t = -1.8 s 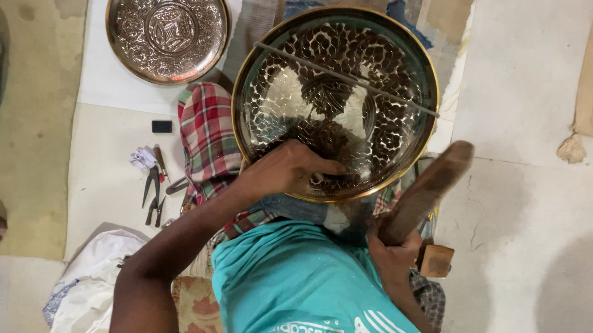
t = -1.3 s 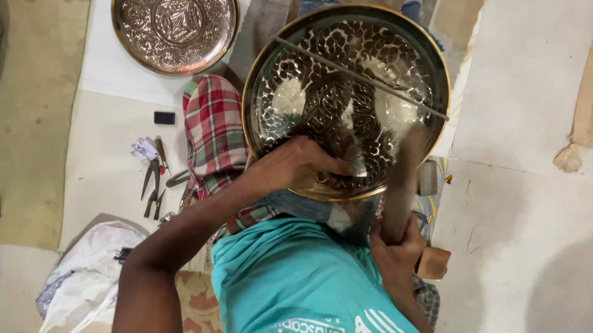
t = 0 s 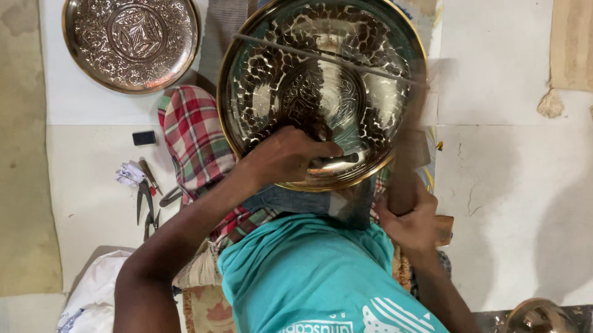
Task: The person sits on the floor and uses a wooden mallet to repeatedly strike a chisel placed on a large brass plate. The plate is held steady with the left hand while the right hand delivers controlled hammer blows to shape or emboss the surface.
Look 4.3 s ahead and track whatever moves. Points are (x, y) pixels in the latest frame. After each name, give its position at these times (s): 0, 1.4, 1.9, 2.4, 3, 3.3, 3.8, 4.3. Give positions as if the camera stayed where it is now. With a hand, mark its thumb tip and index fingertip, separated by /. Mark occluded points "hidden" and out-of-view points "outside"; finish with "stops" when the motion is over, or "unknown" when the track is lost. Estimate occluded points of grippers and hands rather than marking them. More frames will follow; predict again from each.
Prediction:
wooden stick mallet: (410, 143) (436, 138) (366, 149) (406, 143) (377, 143) (401, 150) (418, 138) (366, 144)
left hand: (314, 163)/(343, 152) (322, 170)/(343, 152) (306, 160)/(342, 151) (310, 156)/(346, 148) (304, 160)/(341, 144) (309, 158)/(346, 141) (327, 162)/(349, 146) (329, 167)/(348, 149)
right hand: (379, 196)/(391, 182) (383, 189)/(394, 184) (376, 204)/(385, 190) (375, 198)/(384, 189) (378, 201)/(387, 191) (364, 204)/(377, 193) (384, 186)/(399, 177) (385, 202)/(396, 188)

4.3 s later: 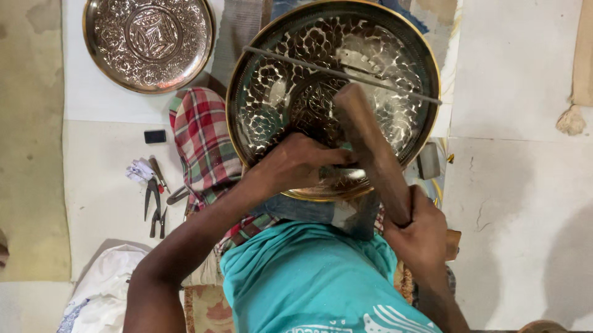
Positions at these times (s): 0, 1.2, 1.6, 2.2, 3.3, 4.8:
wooden stick mallet: (375, 154) (370, 154) (377, 157) (400, 152) (439, 122) (364, 156)
left hand: (336, 175)/(356, 158) (325, 177)/(359, 161) (333, 180)/(357, 163) (317, 175)/(351, 158) (332, 182)/(355, 161) (322, 180)/(350, 162)
right hand: (391, 213)/(403, 200) (387, 216)/(397, 202) (385, 216)/(399, 202) (388, 216)/(402, 204) (409, 185)/(417, 176) (382, 220)/(397, 191)

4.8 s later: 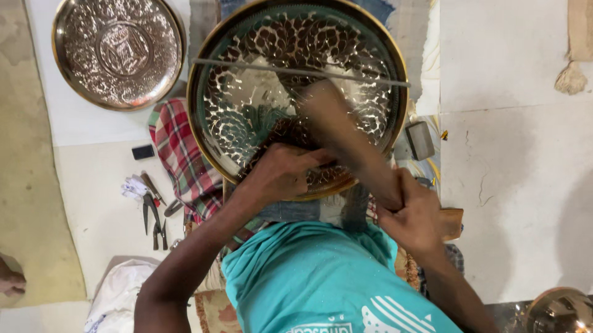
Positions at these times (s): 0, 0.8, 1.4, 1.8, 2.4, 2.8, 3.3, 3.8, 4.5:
wooden stick mallet: (352, 143) (363, 142) (379, 144) (413, 163) (436, 158) (473, 166) (359, 110) (329, 126) (336, 126)
small dark metal chisel: (328, 165) (329, 164) (332, 167) (332, 168) (319, 145) (335, 156) (323, 169) (324, 166) (322, 172)
left hand: (313, 173)/(337, 151) (309, 171)/(339, 153) (312, 171)/(345, 155) (311, 173)/(341, 155) (307, 152)/(319, 136) (312, 171)/(331, 149) (300, 175)/(321, 154) (297, 178)/(318, 157) (298, 182)/(319, 160)
right hand: (377, 206)/(390, 175) (391, 201)/(401, 184) (387, 197)/(400, 186) (388, 197)/(397, 183) (371, 200)/(388, 198) (361, 189)/(374, 185) (378, 190)/(395, 162) (397, 195)/(396, 163) (396, 193)/(400, 166)

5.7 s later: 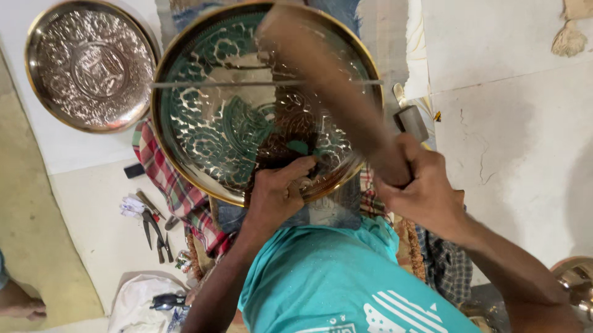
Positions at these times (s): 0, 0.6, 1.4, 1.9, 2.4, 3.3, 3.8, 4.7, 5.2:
wooden stick mallet: (334, 94) (312, 137) (316, 145) (318, 146) (378, 100) (354, 128) (328, 118) (323, 146) (354, 141)
right hand: (385, 173)/(392, 153) (383, 189)/(381, 162) (380, 205)/(381, 173) (385, 203)/(383, 164) (381, 182)/(394, 163) (360, 201)/(372, 178) (384, 186)/(390, 158) (381, 207)/(382, 166) (354, 207)/(368, 184)

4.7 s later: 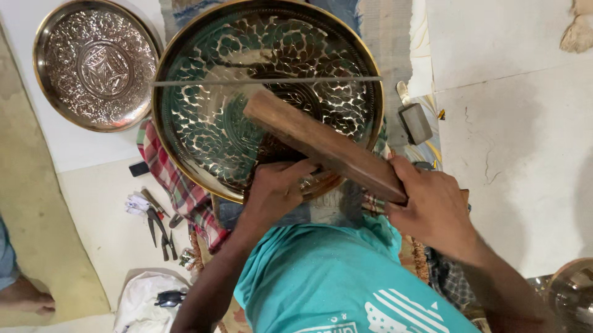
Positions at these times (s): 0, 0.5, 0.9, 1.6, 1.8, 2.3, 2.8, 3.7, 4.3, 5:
wooden stick mallet: (326, 146) (357, 141) (324, 126) (307, 116) (328, 89) (294, 135) (320, 86) (311, 117) (309, 151) (312, 139)
small dark metal chisel: (316, 171) (315, 166) (311, 164) (306, 159) (303, 161) (292, 165) (301, 157) (299, 160) (290, 168) (290, 158)
left hand: (296, 178)/(315, 159) (292, 171)/(314, 154) (289, 173)/(310, 153) (288, 163)/(306, 150) (282, 165)/(302, 152) (282, 164)/(301, 153) (279, 162)/(298, 149) (278, 169)/(299, 149) (276, 173)/(298, 158) (275, 163)/(291, 147)
right hand: (384, 207)/(385, 166) (357, 207)/(371, 184) (379, 199)/(384, 169) (360, 186)/(366, 155) (362, 180)/(376, 159) (359, 195)/(359, 161) (368, 173)/(377, 146) (365, 189)/(374, 161) (372, 204)/(378, 171) (349, 201)/(356, 173)

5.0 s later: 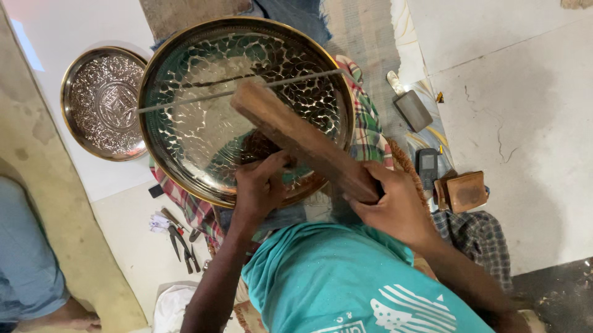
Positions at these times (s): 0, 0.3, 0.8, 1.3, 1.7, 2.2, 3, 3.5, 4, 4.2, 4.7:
wooden stick mallet: (306, 141) (348, 80) (269, 114) (279, 143) (286, 112) (293, 146) (294, 131) (281, 135) (290, 140) (291, 134) (291, 130)
left hand: (276, 169)/(289, 152) (273, 168)/(289, 155) (279, 175)/(287, 154) (279, 177)/(289, 166) (281, 182)/(289, 157) (276, 179)/(292, 157) (271, 175)/(288, 152) (280, 184)/(290, 157) (275, 180)/(289, 153) (272, 174)/(284, 150) (284, 174)/(293, 153)
right hand: (351, 197)/(354, 168) (353, 161)/(360, 132) (353, 180)/(354, 140) (366, 184)/(365, 149) (358, 180)/(360, 144) (370, 194)/(372, 159) (355, 181)/(362, 157) (361, 189)/(361, 155) (363, 192)/(368, 157) (365, 190)/(366, 156) (367, 183)/(367, 149)

